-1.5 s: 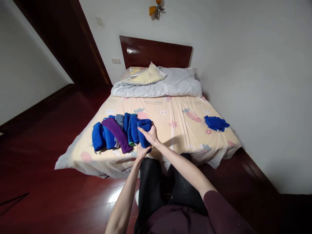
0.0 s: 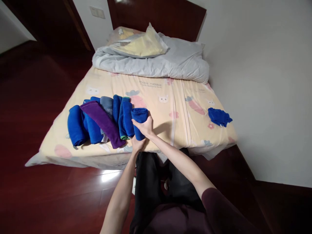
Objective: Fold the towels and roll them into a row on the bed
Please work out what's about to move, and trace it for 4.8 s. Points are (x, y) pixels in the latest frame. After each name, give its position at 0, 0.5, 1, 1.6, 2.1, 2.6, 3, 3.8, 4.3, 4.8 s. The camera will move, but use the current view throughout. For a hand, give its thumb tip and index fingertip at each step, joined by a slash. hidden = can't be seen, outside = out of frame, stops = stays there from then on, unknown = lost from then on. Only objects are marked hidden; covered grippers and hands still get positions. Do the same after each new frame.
blue towel: (140, 122) (139, 122) (140, 122) (136, 120) (138, 119) (138, 117) (132, 116) (134, 121) stops
blue towel: (218, 117) (218, 117) (218, 117) (218, 117) (218, 117) (218, 117) (218, 117) (218, 116) (200, 132) (179, 166)
left hand: (146, 137)/(142, 135) (146, 137)/(142, 134) (146, 137)/(142, 135) (144, 141)/(133, 134) (142, 136)/(145, 132) (147, 123)/(147, 118) (139, 120)/(140, 115) (155, 185)/(162, 173) (172, 173)/(172, 165) (172, 187)/(176, 177)
right hand: (131, 119)/(140, 112) (132, 119)/(141, 114) (131, 119)/(141, 112) (134, 118)/(148, 107) (143, 136)/(147, 129) (143, 154)/(139, 147) (196, 125)/(194, 123) (215, 120)/(216, 116) (198, 146)/(195, 141) (188, 192)/(184, 187)

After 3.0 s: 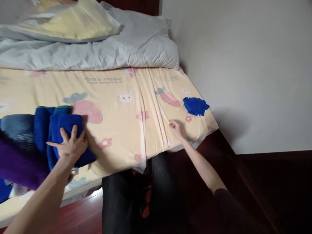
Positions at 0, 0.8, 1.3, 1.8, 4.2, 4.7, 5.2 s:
blue towel: (72, 135) (75, 141) stops
blue towel: (195, 106) (195, 106) (176, 137) (153, 193) outside outside outside
left hand: (85, 138)/(88, 129) (127, 218)/(133, 200) (142, 202)/(142, 189) (143, 222)/(148, 205) unknown
right hand: (169, 124)/(168, 121) (191, 112)/(192, 107) (170, 157)/(166, 150) (161, 227)/(153, 225) outside (175, 214)/(170, 217) (208, 169)/(200, 169)

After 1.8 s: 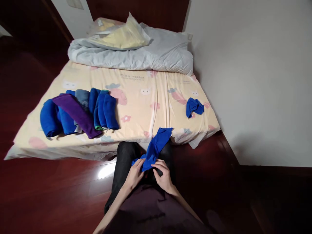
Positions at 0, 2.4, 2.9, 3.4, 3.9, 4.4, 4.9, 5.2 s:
blue towel: (154, 151) (85, 201) (90, 190) (116, 165) (135, 155) (148, 162) (161, 132) (164, 99)
right hand: (154, 170)/(150, 166) (147, 185)/(145, 185) (166, 170)/(162, 172) (194, 140)/(189, 140) (210, 140)/(207, 138) (226, 149)/(225, 148) (218, 115)/(216, 114) (222, 101)/(219, 98)

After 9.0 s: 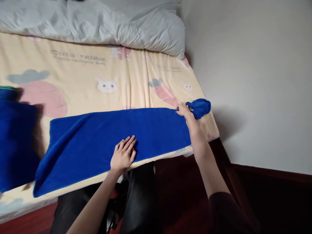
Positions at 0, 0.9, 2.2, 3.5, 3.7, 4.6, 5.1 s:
blue towel: (124, 139) (124, 139) (124, 139) (140, 135) (141, 135) (129, 137) (129, 137)
left hand: (134, 150)/(139, 139) (134, 150)/(138, 139) (134, 149)/(137, 137) (32, 143)/(39, 134) (46, 130)/(50, 123) (77, 130)/(75, 119) (65, 128)/(60, 116)
right hand: (176, 112)/(176, 110) (172, 115)/(175, 109) (147, 139)/(149, 129) (147, 139)/(149, 129) (147, 139)/(149, 129) (147, 139)/(149, 129) (141, 137)/(145, 127)

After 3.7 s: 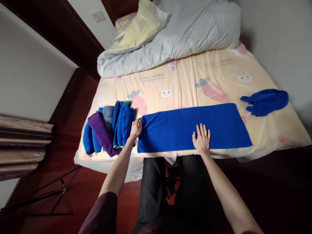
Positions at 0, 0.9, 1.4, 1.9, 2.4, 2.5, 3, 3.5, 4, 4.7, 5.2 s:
blue towel: (191, 129) (182, 130) stops
left hand: (141, 122)/(142, 118) (153, 123)/(151, 116) (148, 121)/(145, 114) (148, 120)/(144, 114) (148, 123)/(145, 116) (150, 130)/(147, 121) (148, 152)/(143, 142) (153, 178)/(148, 168) (154, 176)/(148, 167) (154, 177)/(149, 167) (174, 154)/(176, 153)
right hand: (195, 133)/(197, 125) (195, 133)/(197, 125) (191, 131)/(193, 123) (205, 113)/(208, 107) (217, 129)/(219, 120) (228, 133)/(230, 124) (239, 135)/(244, 127) (192, 178)/(194, 167) (187, 167)/(186, 160) (186, 156)/(186, 150) (191, 150)/(187, 153)

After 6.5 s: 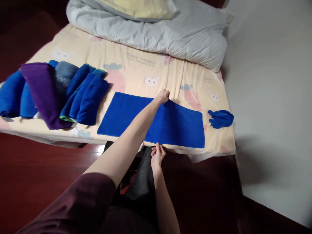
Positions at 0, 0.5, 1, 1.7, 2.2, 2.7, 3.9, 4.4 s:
blue towel: (159, 121) (163, 125) (167, 126) (176, 125) (153, 151) (150, 142) (142, 121) (143, 123)
left hand: (168, 100)/(167, 98) (167, 96)/(169, 94) (172, 72)/(169, 69) (120, 62)/(117, 45) (61, 117)/(74, 100) (78, 100)/(79, 89) (115, 137)/(112, 133) (113, 143)/(109, 138)
right hand: (158, 143)/(156, 148) (163, 156)/(159, 160) (206, 161)/(200, 156) (268, 174)/(264, 153) (230, 202)/(232, 173) (209, 150)/(214, 140) (156, 145)/(163, 145) (159, 150)/(166, 151)

